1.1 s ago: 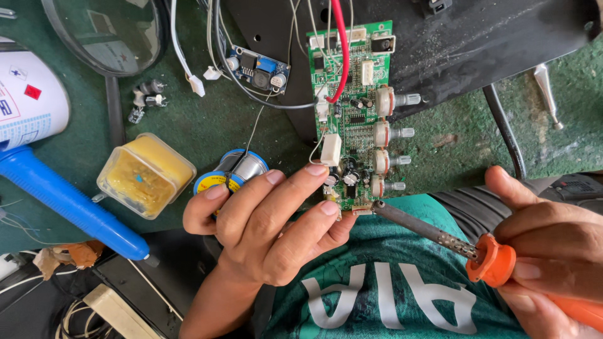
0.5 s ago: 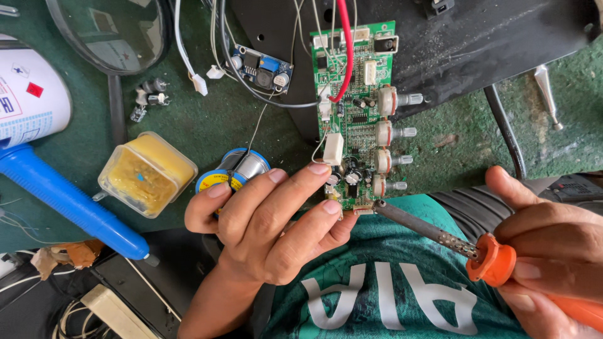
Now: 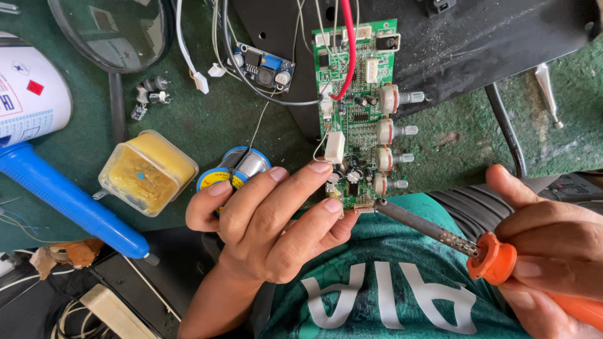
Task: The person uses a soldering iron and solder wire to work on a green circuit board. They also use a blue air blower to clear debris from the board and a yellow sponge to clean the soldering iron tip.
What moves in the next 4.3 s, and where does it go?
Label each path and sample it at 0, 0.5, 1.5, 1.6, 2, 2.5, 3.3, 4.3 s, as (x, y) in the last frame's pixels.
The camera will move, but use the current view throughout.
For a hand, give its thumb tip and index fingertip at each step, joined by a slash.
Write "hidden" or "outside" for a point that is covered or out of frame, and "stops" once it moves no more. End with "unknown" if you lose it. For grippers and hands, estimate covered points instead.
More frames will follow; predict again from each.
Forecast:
orange-handled soldering iron: (490, 258) (529, 292) outside outside outside outside outside (601, 199)
black magnifying glass: (111, 31) (111, 31) (111, 31) (111, 31) (111, 31) (111, 31) hidden (387, 287)
left hand: (356, 217)/(327, 205) (355, 218)/(326, 206) (384, 280)/(332, 251) (392, 286)/(330, 249) (363, 246)/(331, 220) (45, 172)/(53, 146) outside (314, 309)/(313, 319)
right hand: (510, 281)/(515, 271) (562, 326)/(557, 304) outside outside outside outside outside (583, 149)/(562, 175)

